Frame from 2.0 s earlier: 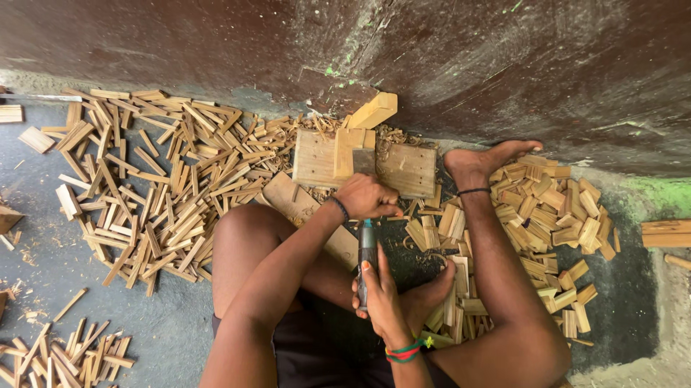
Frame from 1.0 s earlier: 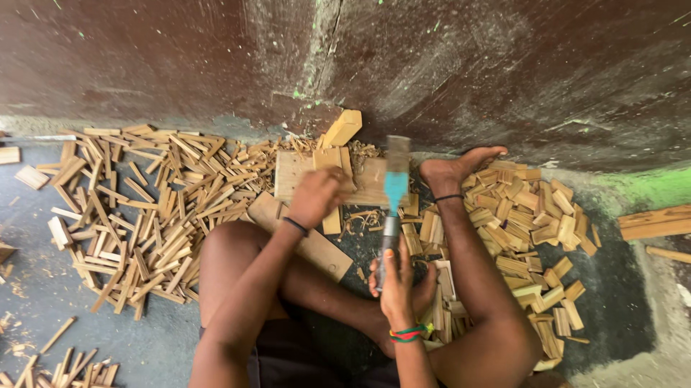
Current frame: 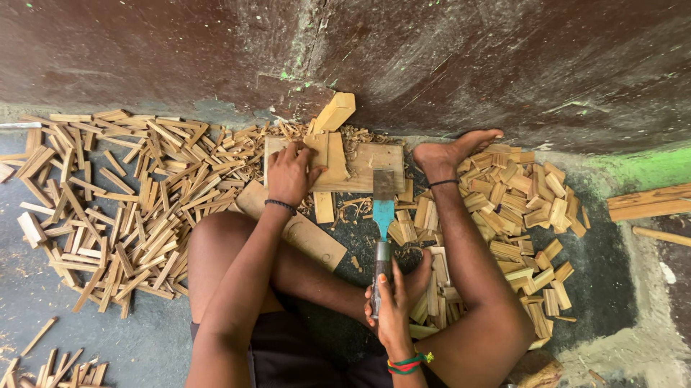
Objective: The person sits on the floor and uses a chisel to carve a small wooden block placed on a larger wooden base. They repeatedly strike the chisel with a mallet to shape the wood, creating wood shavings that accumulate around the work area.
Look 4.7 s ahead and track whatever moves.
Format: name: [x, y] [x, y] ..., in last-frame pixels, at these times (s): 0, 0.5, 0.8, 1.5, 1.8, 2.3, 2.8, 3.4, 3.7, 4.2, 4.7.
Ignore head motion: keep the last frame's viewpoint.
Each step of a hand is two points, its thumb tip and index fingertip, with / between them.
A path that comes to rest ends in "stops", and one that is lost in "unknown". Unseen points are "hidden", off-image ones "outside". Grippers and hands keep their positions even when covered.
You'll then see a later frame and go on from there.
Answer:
chisel with teal blade: [383, 238] [358, 243] [352, 245] [349, 239] [346, 229] [344, 204] [394, 215] [386, 234] [388, 235] [384, 236] [353, 241]
left hand: [326, 169]/[313, 153] [382, 224]/[373, 201] [384, 229]/[369, 224] [381, 220]/[359, 216] [378, 213]/[358, 209] [376, 186]/[363, 183] [338, 185]/[336, 168] [347, 176]/[335, 151] [340, 174]/[325, 157] [331, 169]/[314, 148] [389, 232]/[378, 214]
right hand: [382, 276]/[391, 257] [367, 285]/[371, 261] [364, 285]/[366, 263] [352, 282]/[358, 259] [346, 271]/[354, 249] [342, 237]/[346, 223] [390, 252]/[390, 244] [384, 271]/[389, 257] [384, 271]/[388, 256] [382, 274]/[384, 259] [365, 280]/[363, 262]

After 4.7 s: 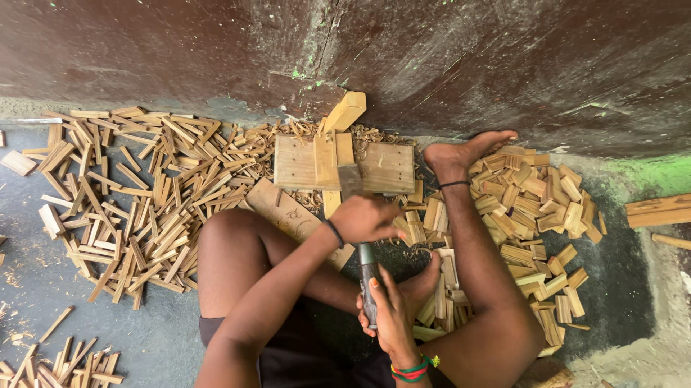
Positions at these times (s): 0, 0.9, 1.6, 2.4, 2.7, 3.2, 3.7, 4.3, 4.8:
chisel with teal blade: [363, 241] [360, 243] [354, 237] [349, 228] [352, 211] [351, 205] [423, 207] [402, 213] [401, 200]
thin wooden strip: [334, 149] [334, 149] [334, 149] [334, 149] [334, 149] [334, 149] [334, 149] [314, 132] [99, 182]
left hand: [399, 232]/[389, 215] [393, 230]/[379, 226] [387, 218]/[370, 219] [384, 211]/[362, 211] [387, 193]/[368, 194] [387, 184]/[376, 183] [337, 168]/[313, 144] [295, 142]/[291, 135] [98, 204]/[87, 198]
right hand: [374, 281]/[372, 262] [373, 282]/[368, 264] [362, 278]/[359, 264] [351, 269]/[352, 253] [352, 248]/[351, 240] [353, 237]/[349, 230] [416, 238]/[407, 240] [396, 239]/[388, 239] [392, 215]/[390, 215]

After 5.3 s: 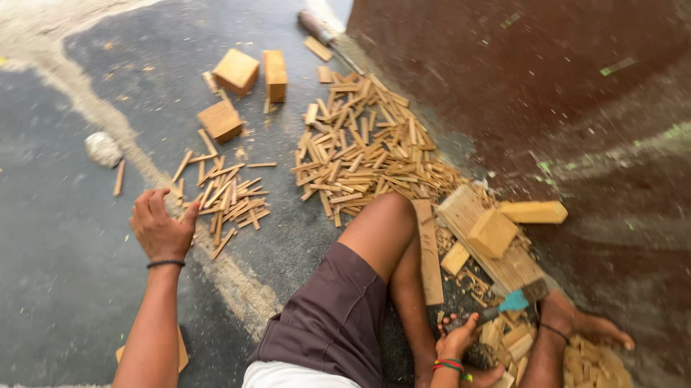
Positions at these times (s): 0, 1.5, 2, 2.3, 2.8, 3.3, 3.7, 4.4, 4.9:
chisel with teal blade: [497, 310] [481, 314] [483, 318] [485, 327] [487, 337] [486, 326] [479, 314] [470, 307] [478, 331]
thin wooden strip: hidden hidden hidden hidden [400, 112] [417, 131] [473, 199] [497, 229] [503, 233]
left hand: [202, 194]/[171, 184] [472, 249]/[489, 225] [416, 174]/[426, 146] [382, 174]/[381, 160] [404, 142]/[412, 142] [415, 149]/[413, 141] [467, 210]/[455, 199] [503, 238]/[480, 223] [487, 226]/[479, 213]
right hand: [482, 309]/[478, 310] [459, 313]/[450, 314] [461, 318]/[453, 319] [462, 327]/[456, 326] [462, 338]/[456, 334] [461, 326]/[454, 328] [456, 313]/[450, 315] [448, 309]/[442, 312] [448, 348]/[447, 348]

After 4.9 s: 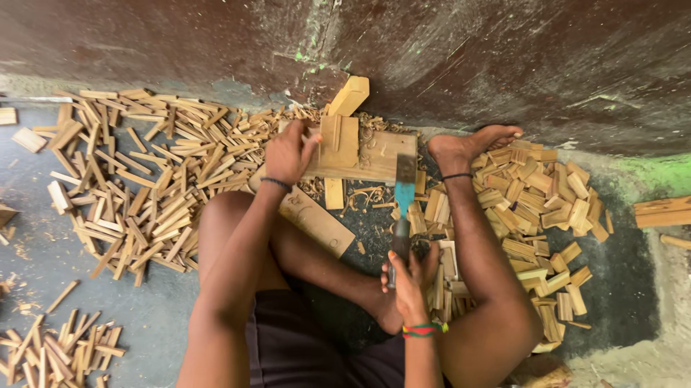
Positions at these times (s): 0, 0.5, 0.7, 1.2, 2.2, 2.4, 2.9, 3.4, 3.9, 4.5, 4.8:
chisel with teal blade: [403, 218] [366, 239] [356, 235] [364, 231] [390, 237] [390, 236] [394, 236] [395, 236] [389, 234] [369, 231] [366, 230]
left hand: [327, 136]/[315, 127] [401, 230]/[387, 224] [390, 223]/[374, 220] [397, 216]/[379, 214] [338, 141]/[324, 137] [339, 136]/[322, 139] [344, 129]/[329, 136] [347, 129]/[322, 136] [389, 196]/[374, 169] [404, 218]/[391, 213] [398, 216]/[386, 211]
right hand: [390, 253]/[392, 251] [366, 284]/[382, 252] [363, 276]/[372, 249] [375, 268]/[379, 245] [387, 271]/[399, 254] [387, 270]/[399, 253] [392, 271]/[403, 252] [393, 271]/[405, 253] [389, 274]/[402, 251] [377, 272]/[385, 248] [374, 271]/[381, 247]

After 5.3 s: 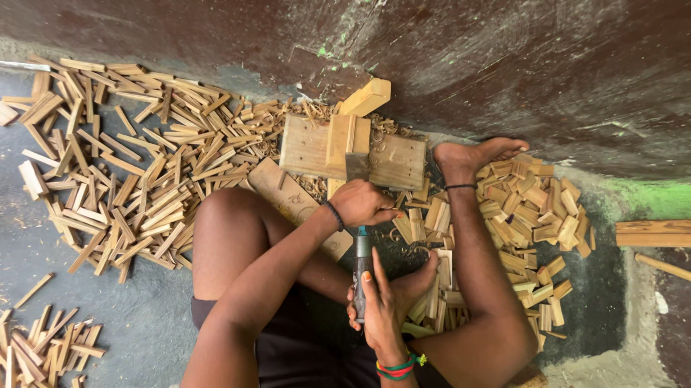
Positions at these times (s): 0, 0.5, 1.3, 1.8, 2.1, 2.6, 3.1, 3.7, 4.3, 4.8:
chisel with teal blade: [363, 232] [354, 219] [355, 207] [358, 181] [355, 183] [365, 173] [406, 208] [394, 219] [378, 218] [387, 221]
left hand: [399, 217]/[382, 213] [394, 207]/[378, 204] [397, 192]/[376, 186] [403, 172]/[388, 159] [402, 173]/[383, 165] [258, 155]/[265, 159] [293, 166]/[288, 163] [354, 159]/[352, 138] [353, 155]/[353, 134] [356, 170]/[347, 120]
right hand: [366, 275]/[374, 250] [349, 262]/[367, 237] [347, 241]/[365, 219] [350, 217]/[366, 193] [350, 215]/[365, 193] [357, 215]/[374, 188] [391, 245]/[406, 225] [384, 253]/[397, 237] [370, 256]/[383, 236] [381, 257]/[394, 238]

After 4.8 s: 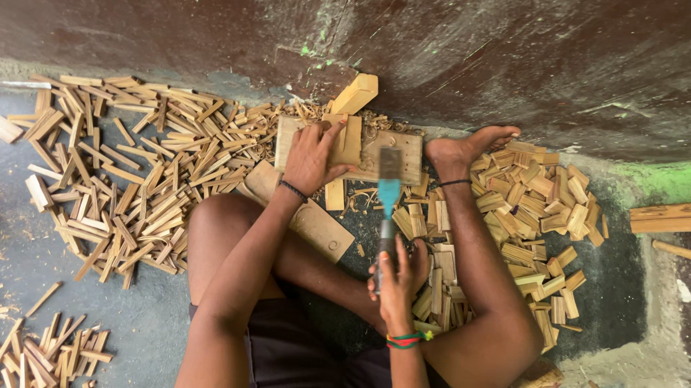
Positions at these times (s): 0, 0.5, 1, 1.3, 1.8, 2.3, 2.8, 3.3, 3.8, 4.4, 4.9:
chisel with teal blade: [388, 218] [369, 231] [367, 235] [369, 234] [365, 232] [355, 226] [354, 192] [422, 211] [396, 224] [395, 230] [405, 232]
left hand: [353, 168]/[340, 118] [405, 229]/[399, 211] [402, 224]/[383, 218] [403, 222]/[386, 217] [399, 215]/[381, 212] [390, 209]/[374, 206] [393, 174]/[382, 169] [350, 173]/[340, 140] [352, 168]/[341, 136] [353, 157]/[351, 141] [347, 156]/[346, 142]
right hand: [382, 254]/[396, 235] [372, 276]/[382, 250] unknown

